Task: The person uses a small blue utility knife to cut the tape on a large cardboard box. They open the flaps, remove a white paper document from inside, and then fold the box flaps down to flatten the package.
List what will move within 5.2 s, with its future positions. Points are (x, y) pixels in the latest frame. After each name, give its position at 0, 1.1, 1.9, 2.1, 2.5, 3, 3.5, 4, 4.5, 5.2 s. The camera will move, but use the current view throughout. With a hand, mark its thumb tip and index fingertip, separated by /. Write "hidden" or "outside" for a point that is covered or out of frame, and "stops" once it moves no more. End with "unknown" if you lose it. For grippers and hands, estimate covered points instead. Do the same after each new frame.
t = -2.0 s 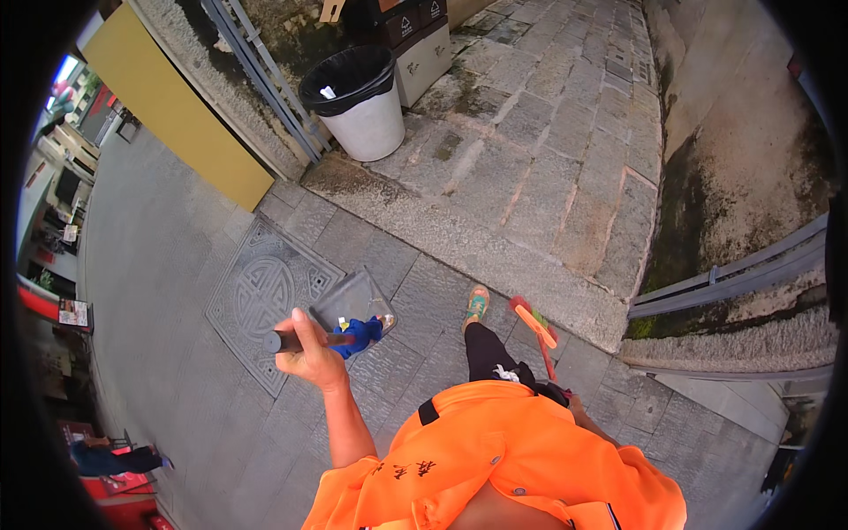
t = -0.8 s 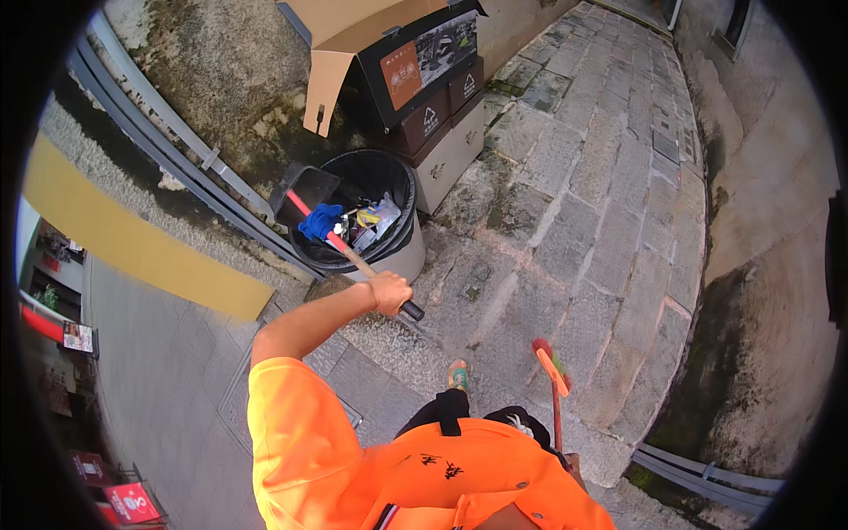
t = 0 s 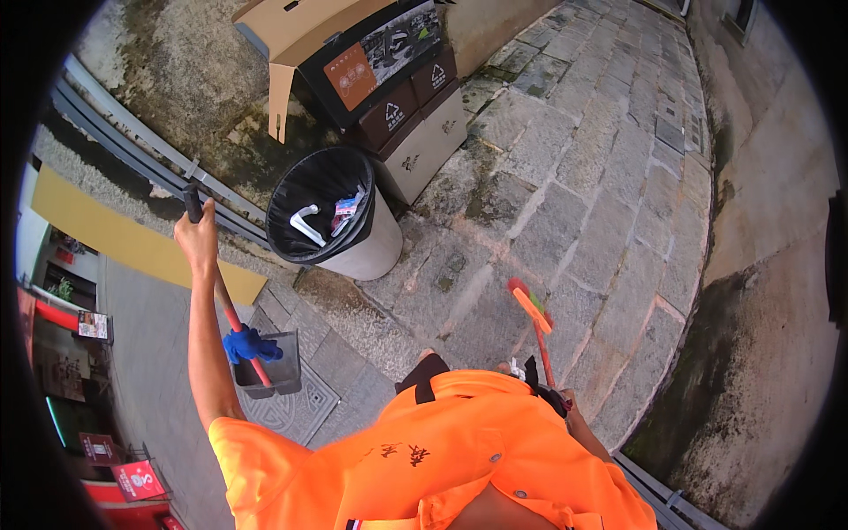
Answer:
gray long-handled dustpan with blue cloth: (258, 355) (454, 241) stops
orange broom with red handle: (543, 347) (603, 248) (556, 165) (555, 164) (569, 170) (553, 158) (545, 149) (558, 116) (542, 106) (501, 66)
large black cardboard toy box: (360, 56) (360, 56) (360, 56) (360, 56) (366, 60) (370, 65) (378, 53) (371, 20) (286, 92) (390, 114)
left hand: (207, 200)/(206, 222) (431, 235)/(433, 242) (396, 97)/(381, 88) (368, 42)/(357, 25) (378, 44)/(378, 42) (389, 47)/(387, 45) (382, 21)/(372, 16) outside (251, 44)/(225, 79) (560, 130)/(532, 157)
right hand: (553, 393)/(551, 399) (618, 263)/(622, 270) (575, 139)/(577, 141) (569, 139)/(573, 143) (587, 159)/(588, 159) (572, 133)/(578, 134) (568, 117)/(574, 118) (547, 82)/(547, 85) (540, 72)/(537, 74) (504, 42)/(500, 43)

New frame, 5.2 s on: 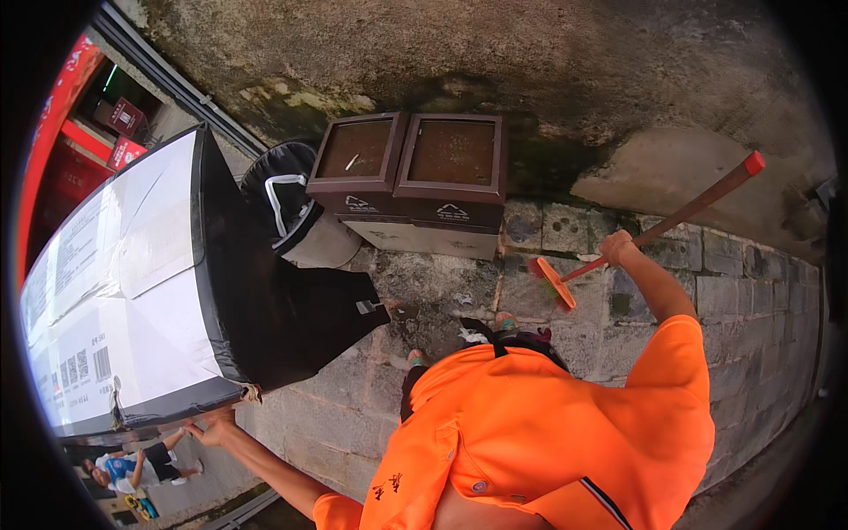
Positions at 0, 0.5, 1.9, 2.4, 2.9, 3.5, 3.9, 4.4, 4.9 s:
orange broom with red handle: (620, 250) (580, 199) (554, 155) stops
large black cardboard toy box: (179, 291) (222, 447) (465, 412) (484, 395) (471, 405) (482, 390) (486, 368) (487, 396) (487, 396)
left hand: (180, 425)/(184, 407) outside/(313, 524) (523, 471)/(509, 447) (540, 455)/(529, 429) (545, 461)/(531, 434) (535, 424)/(526, 405) (526, 409)/(528, 405) (524, 412)/(524, 408) (537, 417)/(538, 411)
right hand: (608, 259)/(608, 253) (596, 180)/(594, 175) (593, 260)/(565, 245) (596, 339)/(548, 300) (566, 375)/(511, 353) (514, 402)/(497, 420) (550, 361)/(529, 370) (566, 340)/(552, 342) (583, 343)/(576, 346)

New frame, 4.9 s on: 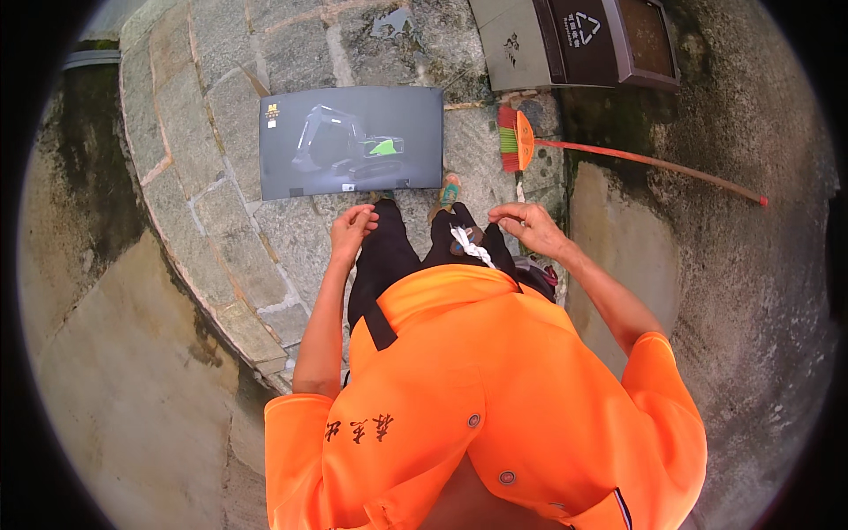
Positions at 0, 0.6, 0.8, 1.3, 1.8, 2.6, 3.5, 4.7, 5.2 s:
keychain with small knife and blue fobs: (466, 240) (477, 253) (469, 260) (489, 254) (498, 271) (504, 271) (468, 251) (469, 274) (468, 291)
left hand: (368, 210)/(374, 207) (428, 235)/(433, 232) (435, 241)/(438, 237) (465, 234)/(472, 220) (470, 257)/(483, 235) (466, 250)/(466, 261) (464, 244)/(459, 245) (367, 107)/(351, 91) (352, 149)/(338, 123)
right hand: (502, 224)/(492, 217) (481, 248)/(494, 252) (471, 256)/(470, 244) (500, 256)/(497, 251) (512, 277)/(514, 271) (531, 264)/(529, 265) (473, 253)/(465, 250) (473, 279)/(469, 288) (467, 291)/(464, 299)

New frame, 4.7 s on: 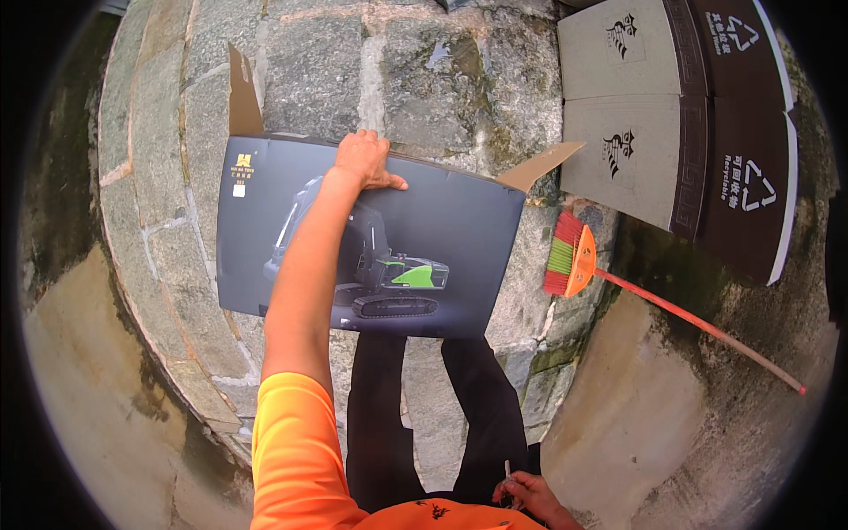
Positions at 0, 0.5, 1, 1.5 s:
large black cardboard toy box: (368, 238) (358, 268) (336, 286) (319, 292)
left hand: (403, 189)/(381, 151) (366, 266)/(350, 207) (334, 233)/(314, 226) (322, 281)/(288, 294)

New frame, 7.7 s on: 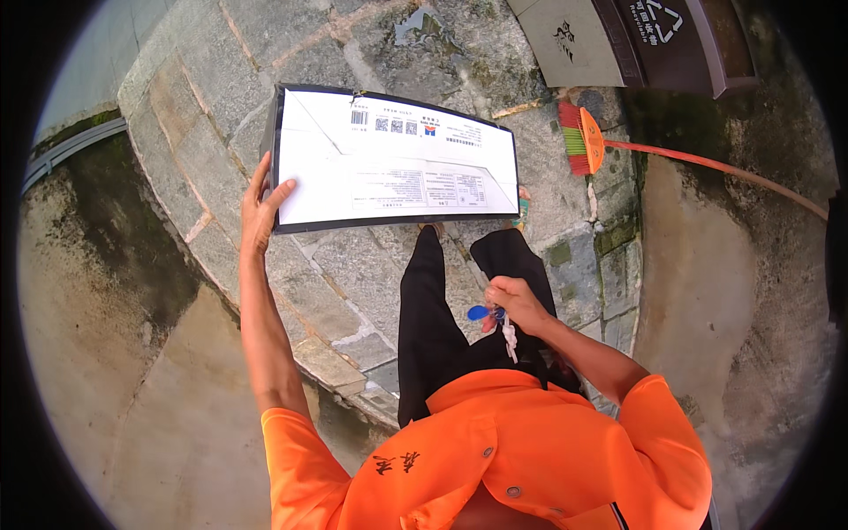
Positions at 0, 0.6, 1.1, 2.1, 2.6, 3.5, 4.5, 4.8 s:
large black cardboard toy box: (391, 159) (421, 237) (482, 235) (468, 237) (479, 235) (448, 241) (459, 233) (473, 236)
keychain with small knife and blue fobs: (493, 315) (514, 286) (517, 296) (506, 302) (523, 317) (514, 279) (510, 333) hidden
left hand: (296, 183)/(277, 157) (410, 306)/(392, 273) (480, 324)/(463, 295) (476, 332)/(455, 307) (476, 322)/(441, 302) (465, 358)/(424, 345) (461, 332)/(429, 306) (463, 318)/(426, 292)
right hand: (488, 291)/(490, 304) (507, 273)/(510, 277) (511, 275)/(508, 282) (492, 288)/(493, 297) (510, 298)/(511, 309) (510, 266)/(508, 275) (488, 311)/(493, 323) (513, 293)/(510, 284)

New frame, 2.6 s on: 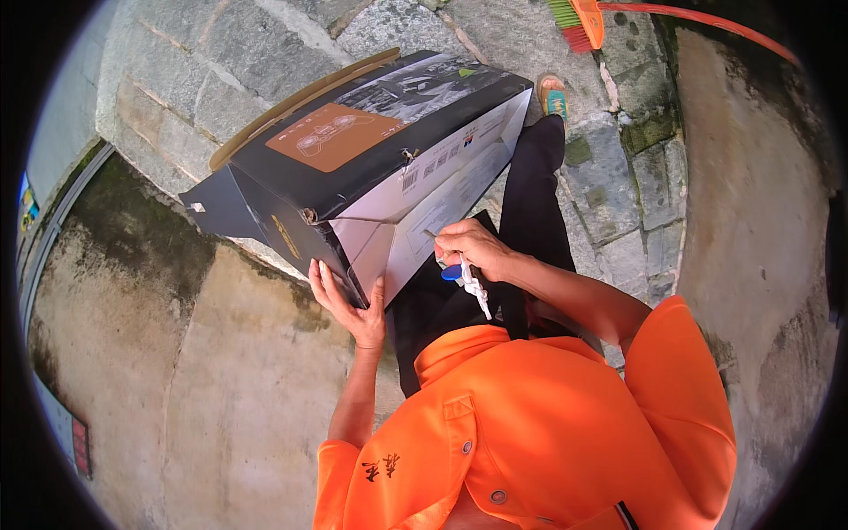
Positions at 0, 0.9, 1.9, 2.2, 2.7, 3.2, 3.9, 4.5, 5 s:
large black cardboard toy box: (374, 166) (373, 168) (363, 164) (359, 171) (382, 159) (404, 161) (404, 154) (426, 138) (437, 131)
keychain with small knife and blue fobs: (454, 265) (478, 200) (431, 289) hidden hidden hidden hidden hidden hidden
left hand: (382, 278)/(324, 263) (387, 314)/(328, 306) (369, 288)/(314, 268) (356, 277)/(300, 256) (333, 220)/(277, 191) (345, 198)/(322, 150) (336, 176)/(313, 137) (416, 141)/(441, 75) (404, 98)/(422, 40)
right hand: (434, 240)/(439, 254) (472, 183)/(471, 195) (402, 261)/(412, 274) (455, 227)/(453, 214) (392, 225)/(393, 205) (378, 223)/(383, 217) (384, 224)/(389, 224) (392, 195)/(400, 185) (422, 204)/(423, 204)

